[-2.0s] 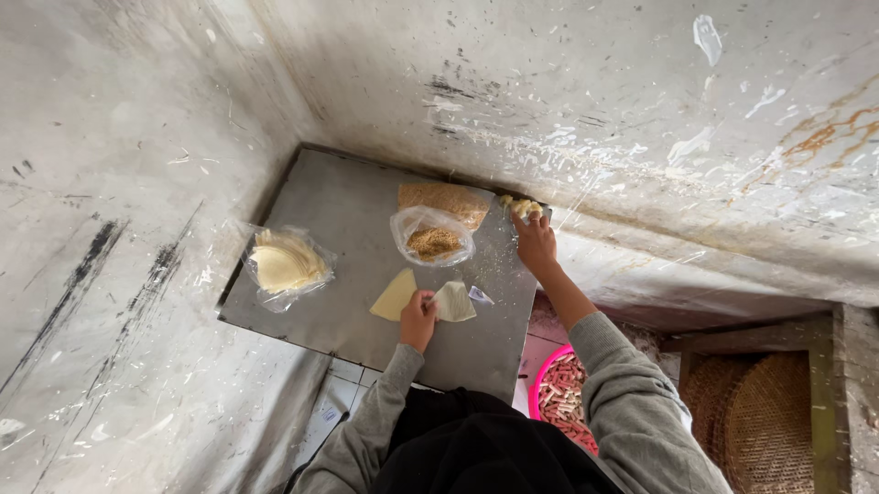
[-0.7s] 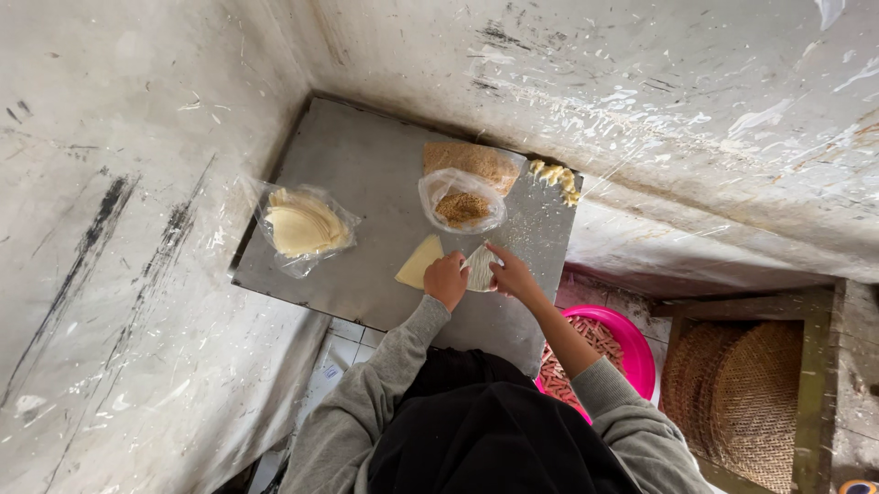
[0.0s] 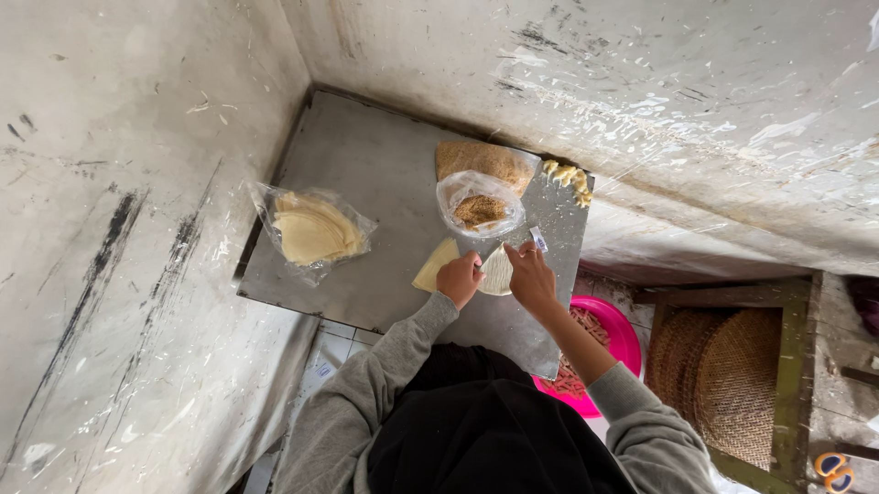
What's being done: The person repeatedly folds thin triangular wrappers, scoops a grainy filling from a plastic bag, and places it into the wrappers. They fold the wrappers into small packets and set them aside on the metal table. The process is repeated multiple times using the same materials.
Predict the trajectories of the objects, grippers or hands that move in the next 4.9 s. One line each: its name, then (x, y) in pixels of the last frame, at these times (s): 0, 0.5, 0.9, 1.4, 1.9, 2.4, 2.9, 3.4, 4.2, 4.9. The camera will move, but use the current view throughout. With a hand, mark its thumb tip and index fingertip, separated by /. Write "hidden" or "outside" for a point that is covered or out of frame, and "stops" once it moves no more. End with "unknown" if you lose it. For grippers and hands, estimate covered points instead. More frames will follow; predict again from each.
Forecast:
small white plastic scoop: (537, 239) (537, 239) (537, 239) (537, 239) (537, 239) (537, 239) (537, 239) (537, 239) (529, 262) (499, 223)
right hand: (523, 270)/(508, 246) (531, 280)/(514, 250) (526, 284)/(503, 249) (525, 285)/(501, 248) (530, 281)/(507, 253) (523, 294)/(505, 258) (523, 294)/(504, 260) (539, 272)/(548, 261) (524, 263)/(529, 242) (503, 228)/(505, 220)

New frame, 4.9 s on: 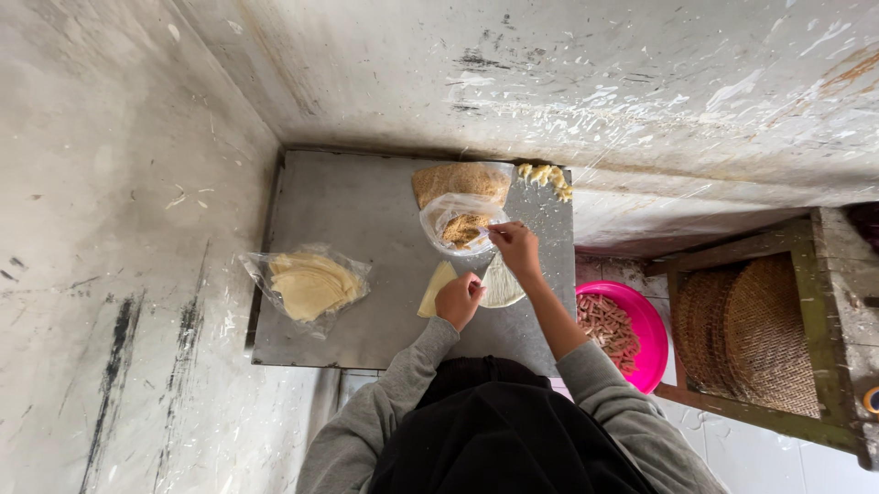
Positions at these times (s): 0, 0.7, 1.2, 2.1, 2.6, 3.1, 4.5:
small white plastic scoop: (485, 232) (467, 231) (468, 232) (503, 286) (510, 284) (541, 254) (541, 254)
left hand: (485, 288)/(478, 285) (484, 288)/(478, 285) (486, 291)/(479, 286) (482, 298)/(476, 277) (482, 301)/(479, 279) (485, 312)/(483, 292) (486, 291)/(490, 287)
right hand: (492, 234)/(491, 226) (472, 234)/(472, 228) (474, 238)/(474, 231) (514, 288)/(505, 286) (524, 282)/(510, 274) (521, 290)/(534, 284) (512, 294)/(506, 285)

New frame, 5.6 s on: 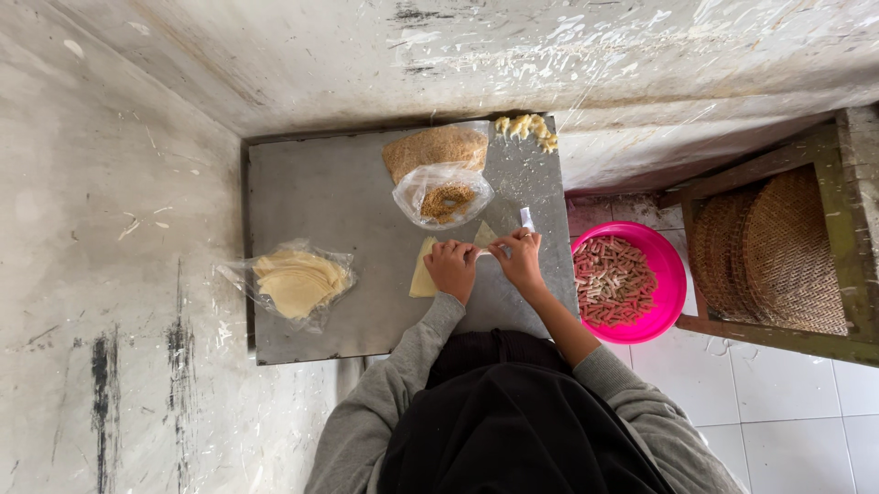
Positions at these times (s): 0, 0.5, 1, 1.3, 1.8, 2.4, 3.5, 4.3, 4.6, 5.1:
thin triangular pastry wrapper: (485, 242) (485, 241) (484, 256) (488, 254) (481, 243) (480, 249) (469, 254) (487, 257) (463, 265) (456, 271)
left hand: (478, 249)/(471, 249) (479, 253)/(478, 249) (480, 260)/(475, 259) (483, 259)/(471, 248) (436, 273)/(423, 264) (480, 253)/(481, 241) (479, 247)/(467, 232) (488, 258)/(477, 248) (466, 266)/(460, 255) (452, 274)/(446, 259)
right hand: (494, 249)/(496, 245) (493, 255)/(489, 249) (490, 260)/(490, 255) (506, 267)/(494, 256) (506, 251)/(488, 219) (496, 255)/(498, 235) (533, 152)/(507, 149) (549, 249)/(511, 256) (523, 262)/(483, 266) (489, 275)/(467, 267)

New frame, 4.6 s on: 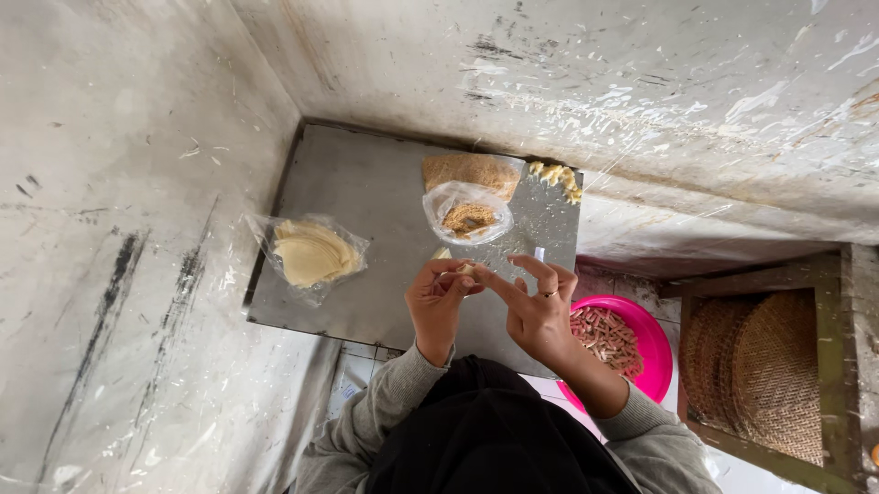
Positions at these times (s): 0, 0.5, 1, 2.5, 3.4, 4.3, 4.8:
thin triangular pastry wrapper: (464, 272) (456, 275) (461, 274) (579, 324) hidden hidden hidden
thin triangular pastry wrapper: (435, 278) (435, 278) (435, 278) (435, 278) (442, 283) (506, 265) (507, 261)
left hand: (467, 275)/(464, 263) (452, 276)/(451, 261) (467, 278)/(465, 267) (487, 308)/(480, 292) (422, 291)/(415, 293) (491, 273)/(482, 270) (495, 274)/(483, 268)
right hand: (520, 284)/(483, 275) (486, 289)/(468, 274) (513, 292)/(482, 287) (586, 328)/(604, 310) (502, 309)/(501, 288) (539, 247)/(544, 221) (559, 190)/(544, 168)

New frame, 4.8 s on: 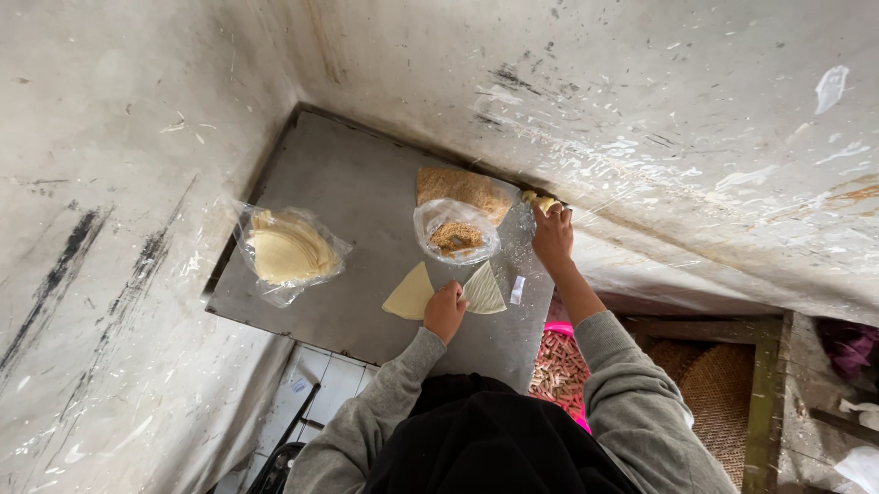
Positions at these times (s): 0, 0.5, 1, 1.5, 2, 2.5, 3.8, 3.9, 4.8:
thin triangular pastry wrapper: (482, 292) (478, 302) (476, 305) (473, 308) (479, 308) (476, 305) (467, 310) stops
small white plastic scoop: (516, 290) (516, 290) (516, 290) (516, 290) (512, 287) (508, 285) (464, 262) (468, 278) (463, 304)
left hand: (467, 302)/(457, 294) (461, 311)/(455, 302) (461, 314)/(454, 304) (460, 315)/(454, 305) (462, 315)/(455, 304) (466, 313)/(458, 300) (458, 313)/(450, 292) (457, 314)/(449, 293) (451, 312)/(448, 292)
right hand: (545, 230)/(534, 205) (509, 296)/(490, 281) (506, 307)/(492, 278) (499, 314)/(479, 282) (517, 309)/(502, 291) (506, 290)/(529, 266) (469, 271)/(484, 254) (475, 287)/(491, 269) (485, 311)/(472, 291)

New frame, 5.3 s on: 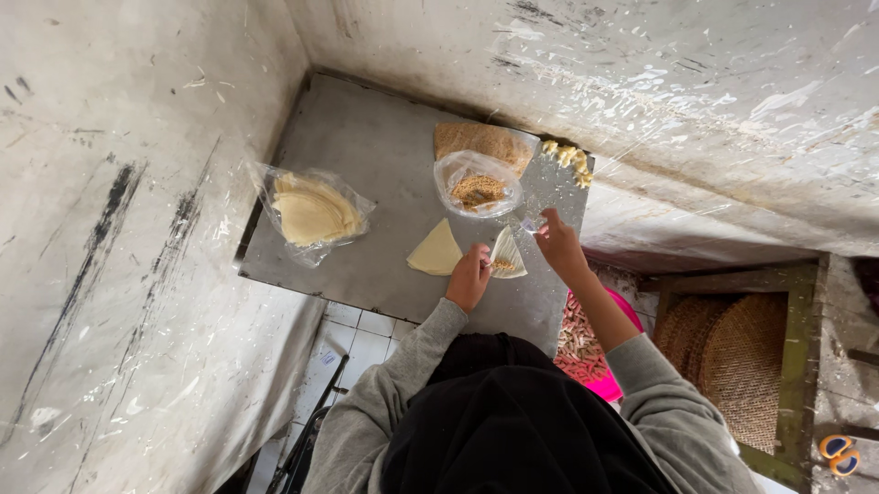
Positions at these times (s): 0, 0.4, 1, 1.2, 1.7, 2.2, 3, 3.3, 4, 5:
thin triangular pastry wrapper: (507, 257) (506, 256) (504, 251) (504, 251) (505, 249) (503, 247) (504, 245) (503, 246) (505, 246) (511, 235)
left hand: (489, 267)/(487, 251) (487, 279)/(490, 259) (490, 270)/(491, 265) (494, 268)/(493, 262) (497, 260)/(487, 255) (494, 263)/(491, 256) (497, 255)/(486, 246) (497, 255)/(487, 246) (495, 247)/(486, 241) (495, 249)/(508, 229)
right hand: (537, 234)/(543, 214) (519, 275)/(537, 252) (497, 280)/(512, 245) (500, 278)/(512, 244) (502, 260)/(518, 235) (505, 268)/(516, 244) (504, 265)/(516, 236) (503, 266)/(514, 238) (507, 254)/(525, 222) (522, 264)/(522, 226)

